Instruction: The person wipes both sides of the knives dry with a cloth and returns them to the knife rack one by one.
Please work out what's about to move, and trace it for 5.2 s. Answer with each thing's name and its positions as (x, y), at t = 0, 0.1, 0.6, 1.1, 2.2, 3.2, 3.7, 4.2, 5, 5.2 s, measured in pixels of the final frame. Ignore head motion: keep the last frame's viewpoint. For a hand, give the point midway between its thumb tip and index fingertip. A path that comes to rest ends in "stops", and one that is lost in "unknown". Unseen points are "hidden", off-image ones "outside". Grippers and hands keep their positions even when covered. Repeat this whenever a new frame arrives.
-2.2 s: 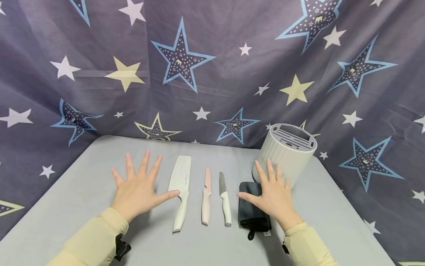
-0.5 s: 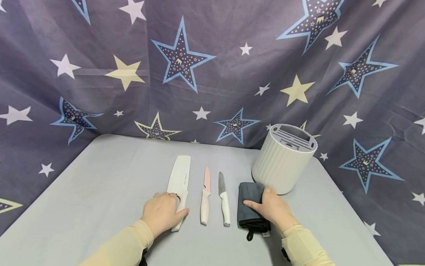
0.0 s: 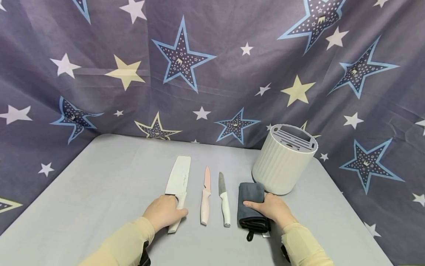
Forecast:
white cleaver knife: (177, 183) (177, 184) (176, 182) (174, 180) (178, 171) (194, 173) (199, 177) (201, 185) stops
dark gray folded cloth: (253, 206) (253, 207) (253, 205) (252, 203) (254, 189) (237, 171) (221, 176) (212, 184) (214, 183) (217, 181)
left hand: (175, 212) (175, 211) (176, 209) (171, 205) (169, 197) (177, 200) (182, 205) (183, 207) stops
right hand: (248, 200) (249, 200) (247, 199) (246, 192) (250, 182) (232, 161) (216, 167) (207, 175) (209, 173) (212, 171)

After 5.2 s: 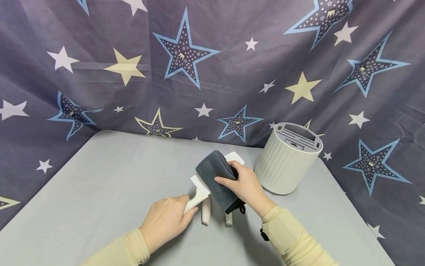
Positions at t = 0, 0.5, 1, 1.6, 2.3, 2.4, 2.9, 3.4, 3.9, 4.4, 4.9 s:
dark gray folded cloth: (220, 181) (230, 177) (240, 173) (247, 171) (251, 171) (251, 170) (247, 172) (242, 175) (235, 178) (229, 182) (223, 186)
right hand: (215, 171) (225, 166) (234, 163) (243, 161) (247, 162) (247, 162) (242, 163) (237, 165) (231, 168) (223, 172) (216, 175)

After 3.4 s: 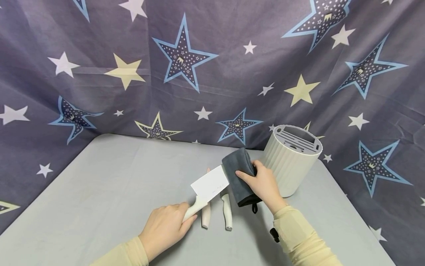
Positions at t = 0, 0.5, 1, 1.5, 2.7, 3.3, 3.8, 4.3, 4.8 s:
dark gray folded cloth: (242, 177) (234, 181) (228, 185) (223, 188) (212, 190) (215, 186) (222, 181) (230, 177) (235, 176)
right hand: (237, 168) (230, 170) (222, 174) (216, 178) (208, 186) (212, 181) (219, 176) (227, 172) (233, 170)

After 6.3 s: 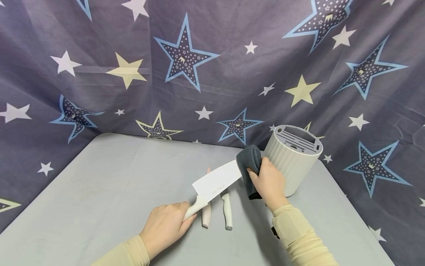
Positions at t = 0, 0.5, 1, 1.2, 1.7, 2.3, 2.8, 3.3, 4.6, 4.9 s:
white cleaver knife: (208, 186) (205, 185) (206, 183) (207, 183) (208, 184) (210, 185) (210, 185) (210, 184) (212, 178) (213, 178)
dark gray folded cloth: (252, 171) (255, 173) (250, 177) (247, 177) (246, 174) (243, 175) (238, 178) (233, 181) (228, 183) (227, 183)
left hand: (184, 215) (182, 215) (183, 214) (185, 215) (186, 217) (188, 218) (187, 218) (188, 217) (195, 209) (196, 208)
right hand: (249, 166) (254, 164) (252, 168) (249, 167) (246, 165) (249, 165) (245, 167) (239, 168) (232, 169) (231, 169)

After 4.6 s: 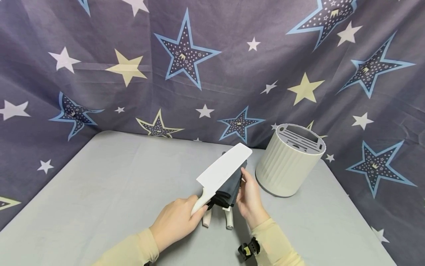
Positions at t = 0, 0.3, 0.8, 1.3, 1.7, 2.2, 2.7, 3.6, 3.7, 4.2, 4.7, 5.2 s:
dark gray folded cloth: (228, 183) (228, 182) (228, 182) (234, 179) (238, 176) (244, 175) (246, 174) (238, 179) (237, 179) (231, 181) (227, 183) (223, 185)
right hand: (233, 168) (232, 168) (234, 169) (239, 166) (243, 165) (248, 164) (251, 164) (243, 167) (242, 168) (236, 170) (233, 172) (230, 176)

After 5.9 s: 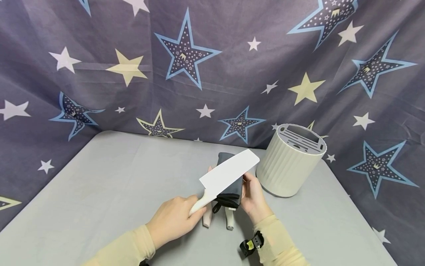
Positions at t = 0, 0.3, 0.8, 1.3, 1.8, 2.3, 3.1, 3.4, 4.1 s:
white cleaver knife: (217, 178) (216, 179) (214, 180) (211, 181) (210, 180) (205, 177) (206, 172) (203, 169) (200, 168)
dark gray folded cloth: (229, 182) (232, 180) (237, 178) (241, 175) (243, 175) (246, 173) (240, 176) (237, 176) (225, 183)
left hand: (194, 210) (193, 211) (191, 212) (186, 214) (185, 214) (188, 211) (191, 197) stops
right hand: (234, 172) (237, 170) (243, 167) (246, 165) (249, 164) (253, 165) (244, 165) (238, 166) (225, 171)

